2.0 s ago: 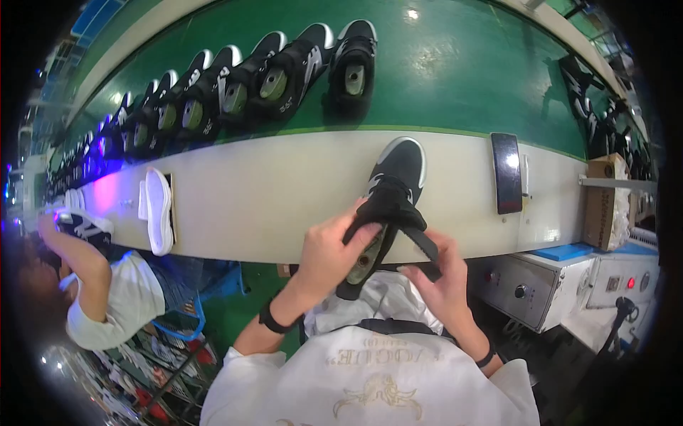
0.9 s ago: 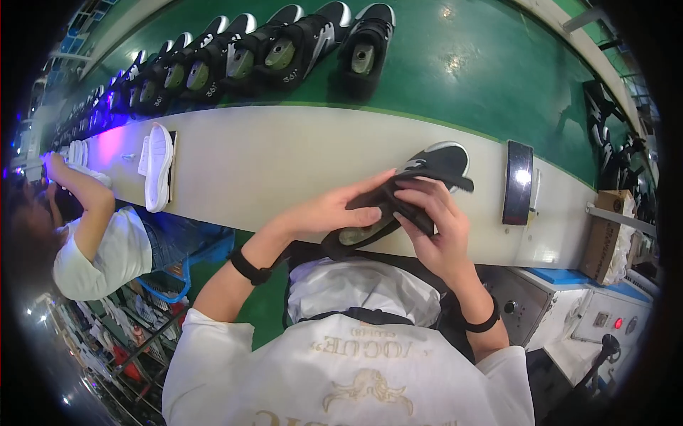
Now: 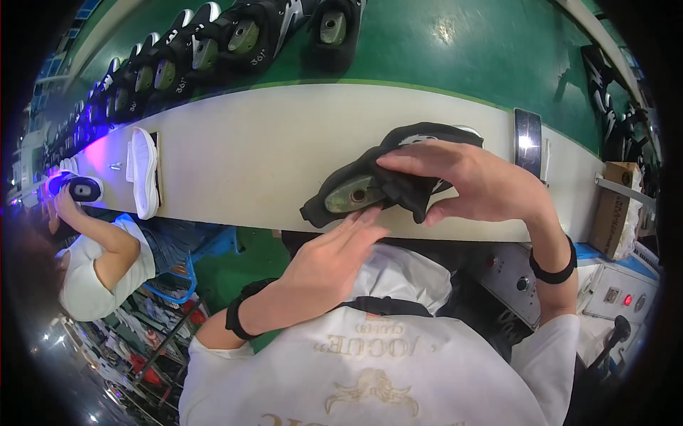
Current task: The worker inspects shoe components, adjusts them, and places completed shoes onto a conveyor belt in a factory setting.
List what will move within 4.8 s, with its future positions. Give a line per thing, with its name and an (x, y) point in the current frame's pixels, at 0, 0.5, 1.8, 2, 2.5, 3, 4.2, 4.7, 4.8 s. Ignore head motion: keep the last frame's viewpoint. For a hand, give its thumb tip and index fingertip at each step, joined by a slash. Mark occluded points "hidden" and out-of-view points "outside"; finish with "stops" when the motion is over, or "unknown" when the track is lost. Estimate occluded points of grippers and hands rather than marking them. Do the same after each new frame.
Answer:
black and white strap sneaker: (386, 176) (395, 180) (400, 170) (404, 171) (383, 164) (342, 89) (324, 34) stops
black and white strap sneaker: (597, 69) (597, 69) (597, 69) (597, 69) (597, 69) (597, 69) (586, 62) (517, 36) (498, 39)
left hand: (363, 244)/(381, 233) (352, 248)/(363, 241) (380, 135)/(369, 120) (378, 134)/(373, 124) (354, 163)/(347, 141) (343, 123)/(330, 77) (357, 196)/(358, 135) (361, 183)/(368, 125) (375, 155)/(384, 96)
right hand: (426, 225)/(387, 159) (398, 207)/(386, 168) (397, 134)/(398, 135) (386, 155)/(394, 147) (422, 189)/(400, 200) (477, 71)/(455, 82) (561, 66)/(583, 84) (521, 80)/(534, 56) (523, 78)/(535, 52)

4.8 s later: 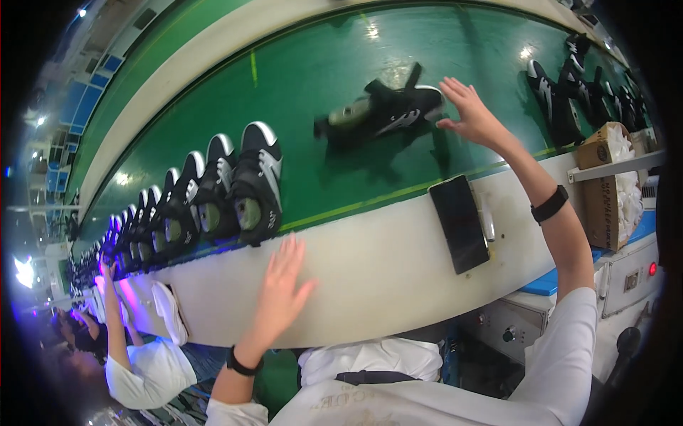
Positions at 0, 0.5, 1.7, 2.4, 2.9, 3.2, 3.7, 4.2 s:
black and white strap sneaker: (382, 115) (316, 149) (330, 332) (337, 325) (330, 323) (329, 324) (312, 333) (243, 171)
black and white strap sneaker: (554, 102) (554, 102) (554, 102) (554, 102) (554, 102) (554, 102) (554, 102) (520, 104)
left hand: (313, 285)/(299, 239) (334, 167)/(314, 148) (328, 325)/(326, 320) (354, 343)/(338, 327) (351, 323)/(335, 320) (341, 334)/(330, 330) (307, 346)/(298, 339) (257, 217)/(242, 192)
right hand: (441, 123)/(441, 84) (434, 131)/(442, 112) (371, 327)/(349, 287) (362, 317)/(345, 296) (410, 334)/(396, 328) (342, 290)/(349, 283) (295, 274)/(296, 266) (523, 111)/(543, 110)

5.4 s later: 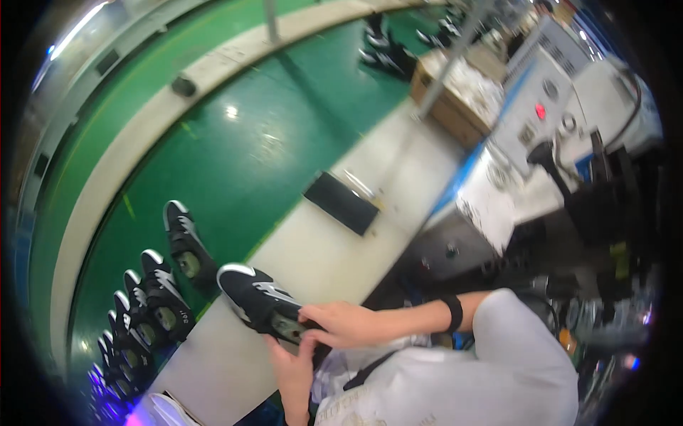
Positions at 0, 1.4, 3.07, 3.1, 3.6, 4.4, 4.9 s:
black and white strap sneaker: (267, 306) (277, 293) (273, 292) (274, 291) (276, 279) (245, 279) (182, 261)
left hand: (308, 333)/(269, 320) (261, 326)/(260, 313) (277, 312)/(249, 304) (276, 312)/(249, 303) (239, 284)/(230, 283) (261, 314)/(228, 297) (256, 299)/(232, 273)
right hand: (309, 335)/(304, 316) (252, 316)/(255, 310) (252, 264)/(239, 247) (251, 261)/(239, 249) (230, 287)/(235, 283) (261, 295)/(247, 279) (344, 87)/(356, 73)

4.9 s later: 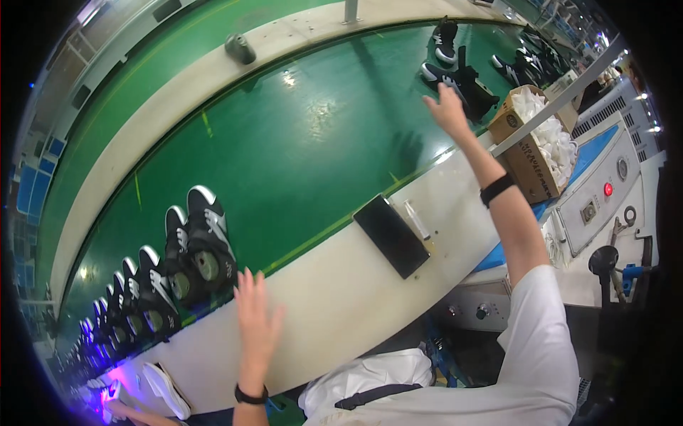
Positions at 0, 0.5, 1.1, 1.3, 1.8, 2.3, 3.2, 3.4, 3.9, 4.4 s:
black and white strap sneaker: (461, 88) (452, 94) (400, 114) (344, 170) (286, 329) (290, 322) (291, 318) (288, 325) (278, 313) (248, 329)
left hand: (278, 306)/(259, 275) (305, 328)/(280, 292) (306, 316)/(285, 281) (307, 313)/(285, 283) (320, 359)/(268, 332) (323, 345)/(274, 321) (308, 360)/(296, 343) (297, 366)/(284, 349) (263, 328)/(246, 323) (229, 350)/(219, 348)
right hand: (420, 99)/(436, 88) (468, 101)/(483, 91) (404, 112)/(414, 113) (362, 162)/(366, 161) (317, 355)/(304, 334) (291, 355)/(289, 344) (329, 339)/(322, 339) (310, 330)/(294, 324) (265, 327)/(258, 323) (315, 325)/(304, 314)

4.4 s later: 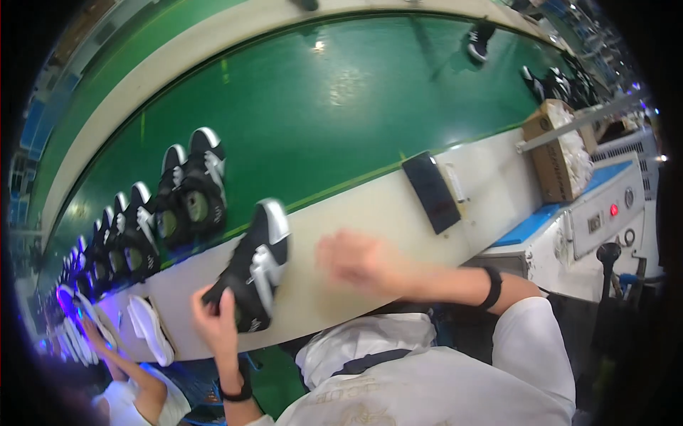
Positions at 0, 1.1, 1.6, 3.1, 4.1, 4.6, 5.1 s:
black and white strap sneaker: (252, 268) (235, 279) stops
black and white strap sneaker: (480, 39) (477, 37) (476, 46) (343, 250) (345, 265) stops
left hand: (227, 291)/(216, 287) (319, 312)/(300, 269) (323, 316)/(303, 272) (342, 305)/(327, 275) (358, 400)/(364, 399) (359, 397)/(365, 395) (361, 411)/(368, 410)
right hand: (336, 270)/(325, 256) (474, 68)/(475, 55) (473, 75)/(474, 66) (389, 251)/(344, 240) (393, 245)/(349, 242) stops

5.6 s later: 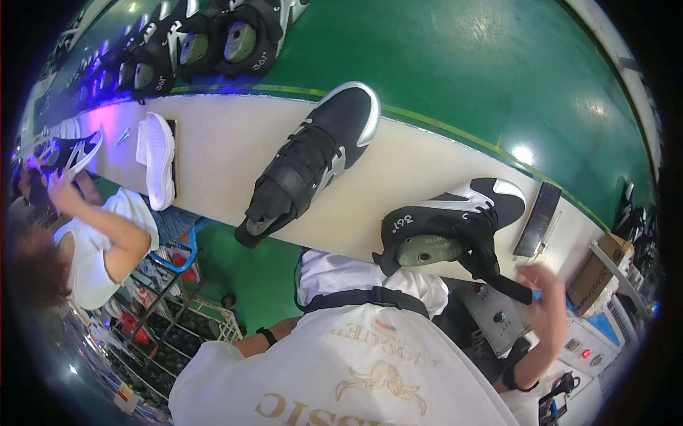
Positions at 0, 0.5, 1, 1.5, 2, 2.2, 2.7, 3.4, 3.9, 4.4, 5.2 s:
left hand: (311, 327)/(315, 330) (312, 326)/(316, 329) (306, 325)/(310, 327) (300, 319)/(305, 318) (296, 268)/(299, 274) (348, 232)/(358, 218) (431, 199)/(436, 183) (401, 274)/(415, 276) (437, 251)/(451, 230) (430, 237)/(446, 224) (429, 251)/(435, 240)
right hand: (512, 288)/(516, 265) (438, 319)/(441, 315) (432, 329)/(435, 323) (422, 330)/(422, 320) (470, 295)/(470, 292) (502, 233)/(501, 221) (492, 238)/(475, 209) (463, 257)/(463, 214) (441, 240)/(455, 219) (477, 292)/(469, 289) (415, 151)/(428, 151)

